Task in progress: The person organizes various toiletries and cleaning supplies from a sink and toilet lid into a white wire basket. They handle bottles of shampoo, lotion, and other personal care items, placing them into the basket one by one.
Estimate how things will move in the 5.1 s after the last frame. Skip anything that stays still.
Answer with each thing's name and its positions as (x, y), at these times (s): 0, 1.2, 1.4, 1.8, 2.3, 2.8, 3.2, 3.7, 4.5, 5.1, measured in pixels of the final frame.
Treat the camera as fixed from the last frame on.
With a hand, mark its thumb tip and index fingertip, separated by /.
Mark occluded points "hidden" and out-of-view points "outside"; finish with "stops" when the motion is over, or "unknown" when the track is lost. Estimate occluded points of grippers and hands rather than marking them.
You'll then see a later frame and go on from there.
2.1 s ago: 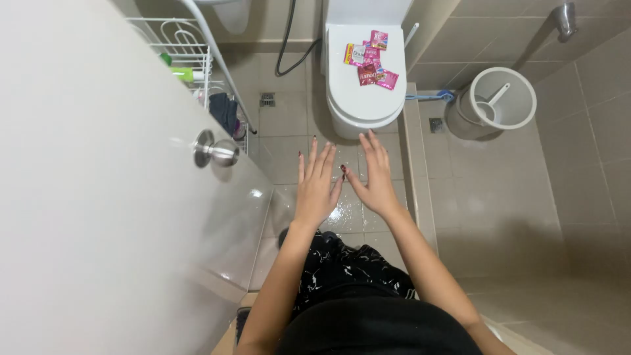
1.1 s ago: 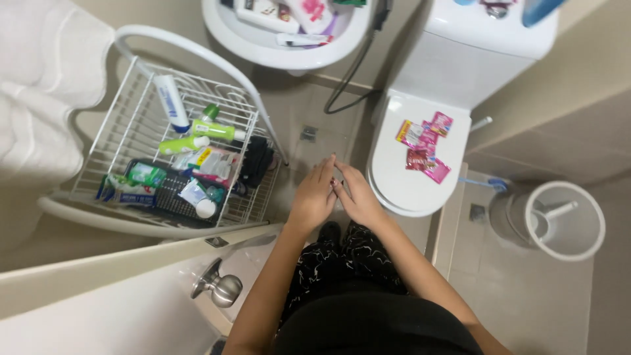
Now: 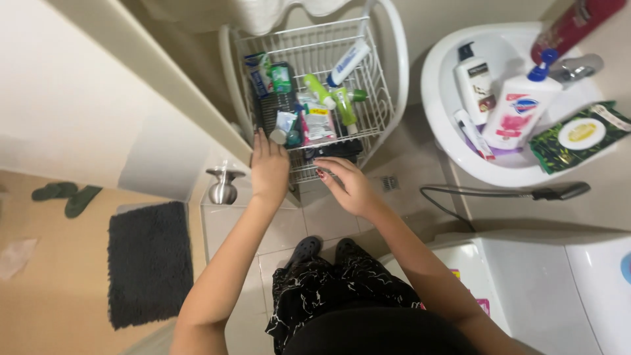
door with metal knob: (138, 108) (94, 216) (97, 222) (128, 232) stops
lime green bottle with white cap: (344, 108) (344, 108) (344, 108) (344, 108) (344, 108) (344, 108) (344, 108) (342, 107) (344, 110) (343, 88)
left hand: (279, 159)/(273, 146) (277, 209)/(265, 203) (274, 213)/(263, 209) (272, 214)/(258, 204) (335, 183)/(328, 161) (331, 147)/(325, 127) (333, 125)/(329, 115) (332, 108)/(315, 110) (328, 100)/(327, 104) (320, 92)/(319, 103)
right hand: (323, 176)/(316, 163) (312, 195)/(306, 185) (322, 193)/(317, 183) (334, 190)/(329, 181) (343, 178)/(336, 167) (334, 136)/(329, 122) (342, 125)/(342, 109) (348, 128)/(357, 110) (343, 127)/(351, 116) (348, 97)/(351, 93)

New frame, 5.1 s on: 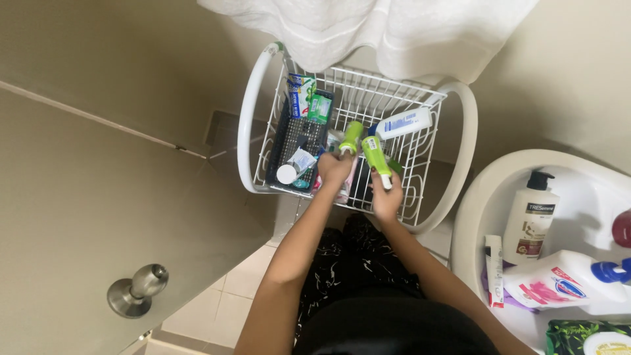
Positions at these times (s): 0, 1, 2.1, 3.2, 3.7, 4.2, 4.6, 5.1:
lime green bottle with white cap: (350, 140) (303, 129) (291, 126) (289, 138) (302, 138) (302, 147) (301, 152) (308, 140)
lime green bottle with white cap: (376, 159) (322, 128) (314, 125) (338, 105) (340, 108) stops
left hand: (350, 151)/(345, 159) (287, 135)/(287, 124) (292, 128)/(294, 119) (284, 143)/(284, 126) (294, 142)/(295, 126) (294, 151)/(294, 135) (293, 155)/(293, 139) (299, 143)/(302, 126)
right hand: (376, 172)/(382, 166) (314, 134)/(324, 117) (319, 124)/(318, 111) (338, 103)/(334, 82) (345, 114)/(350, 92) (342, 106)/(336, 93) (343, 106)/(336, 94) (341, 105)/(335, 84)

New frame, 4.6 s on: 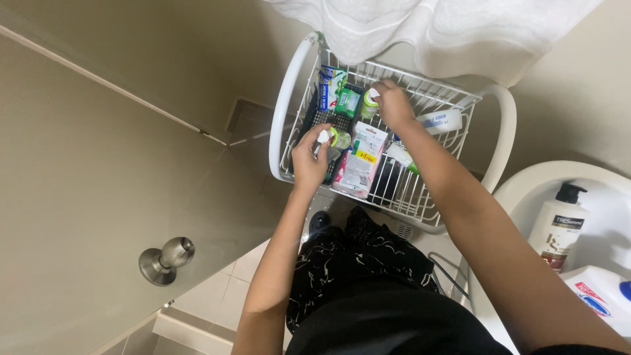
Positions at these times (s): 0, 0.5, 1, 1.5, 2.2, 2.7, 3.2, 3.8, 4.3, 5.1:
lime green bottle with white cap: (334, 139) (343, 128) (378, 111) (403, 101) (390, 107) stops
white shampoo bottle with blue cap: (434, 123) (434, 123) (434, 123) (434, 123) (434, 123) (434, 123) (429, 121) (432, 122) (403, 140) (365, 148)
left hand: (327, 142)/(328, 126) (334, 130)/(339, 113) (376, 115)/(386, 98) (365, 132)/(373, 118) (361, 191)/(370, 165) (367, 190)/(370, 166) (369, 192)/(371, 169) (366, 188)/(371, 169) (384, 152)/(375, 139) (373, 154)/(364, 132)
right hand: (377, 98)/(371, 86) (377, 96)/(374, 74) (374, 131)/(378, 103) (391, 112)/(406, 92) (382, 115)/(396, 97) (383, 114)/(400, 94) (409, 127)/(423, 118) (412, 122)/(428, 113) (396, 145)/(405, 133) (366, 159)/(370, 127)

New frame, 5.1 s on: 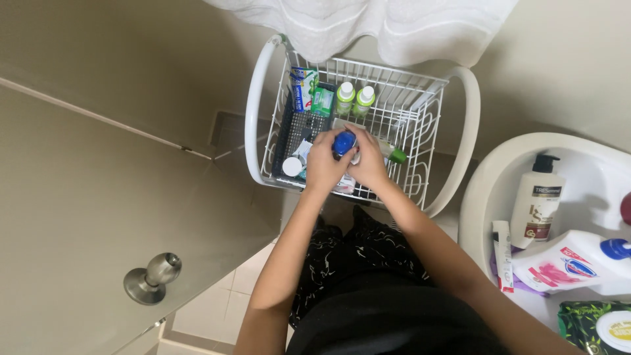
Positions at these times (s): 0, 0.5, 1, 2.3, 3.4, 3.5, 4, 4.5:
white shampoo bottle with blue cap: (346, 146) (321, 113) (315, 113) (298, 113) (315, 114) (313, 108) (375, 116) (356, 113)
left hand: (354, 151)/(342, 130) (315, 168)/(303, 154) (305, 178)/(298, 166) (305, 180)/(303, 169) (303, 180)/(303, 171) (303, 180)/(302, 171) (319, 172)/(321, 162) (349, 192)/(344, 166)
right hand: (349, 157)/(348, 124) (320, 126)/(319, 94) (320, 123)/(308, 100) (300, 120)/(293, 101) (318, 108)/(321, 90) (317, 106)/(320, 86) (378, 120)/(385, 98) (360, 123)/(362, 102)

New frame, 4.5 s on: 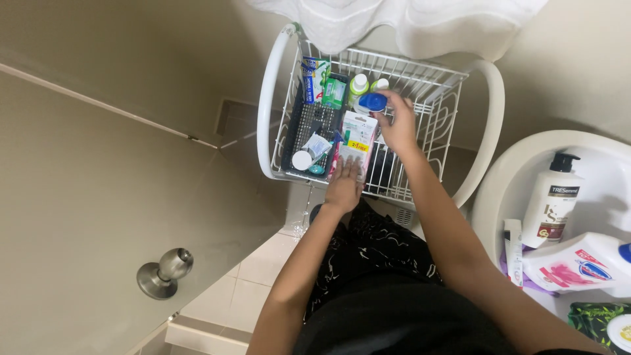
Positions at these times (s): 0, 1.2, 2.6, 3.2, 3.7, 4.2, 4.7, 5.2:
small clear bottle with dark green cap: hidden (407, 150) (390, 108) (387, 111) stops
white Safeguard bottle with blue pump: (577, 264) (577, 264) (577, 264) (577, 264) (577, 264) (577, 264) (602, 273) (606, 268)
left hand: (361, 185)/(355, 159) (355, 192)/(346, 167) (354, 188)/(346, 166) (355, 189)/(348, 167) (360, 186)/(356, 165) (444, 201)/(452, 180) (502, 250)/(523, 241) (514, 281)/(542, 277)
right hand: (375, 115)/(378, 94) (375, 125)/(386, 104) (386, 112)/(394, 97) (379, 123)/(407, 94) (372, 195)/(390, 161) (539, 228)/(543, 218) (630, 246)/outside outside

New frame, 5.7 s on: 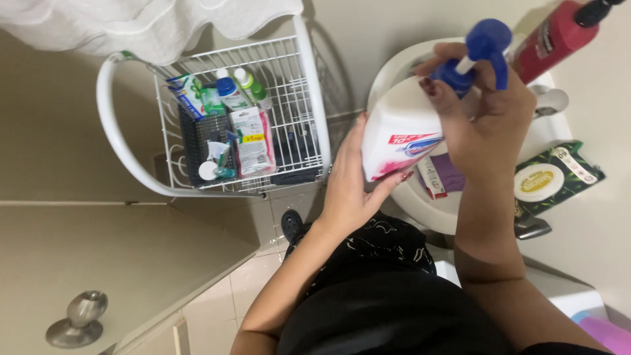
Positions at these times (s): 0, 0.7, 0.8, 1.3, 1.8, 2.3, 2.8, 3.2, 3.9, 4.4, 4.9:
white Safeguard bottle with blue pump: (414, 123) (255, 99) (260, 97) (275, 83) (281, 70) (273, 75) (279, 76) stops
left hand: (402, 176)/(358, 117) (254, 118)/(227, 102) (256, 113)/(240, 101) (286, 121)/(281, 98) (290, 116)/(287, 98) (284, 111)/(283, 87) (280, 114)/(274, 91) (288, 102)/(277, 78) (431, 152)/(439, 124) (477, 198)/(493, 173) (572, 161)/(611, 134)
right hand: (429, 78)/(444, 47) (220, 83)/(218, 61) (220, 78)/(225, 61) (252, 61)/(258, 54) (270, 45)/(277, 40) (264, 55)/(277, 34) (269, 107)/(296, 67) (305, 130)/(309, 97) (434, 163)/(444, 147) (475, 204)/(494, 192) (570, 168)/(607, 160)

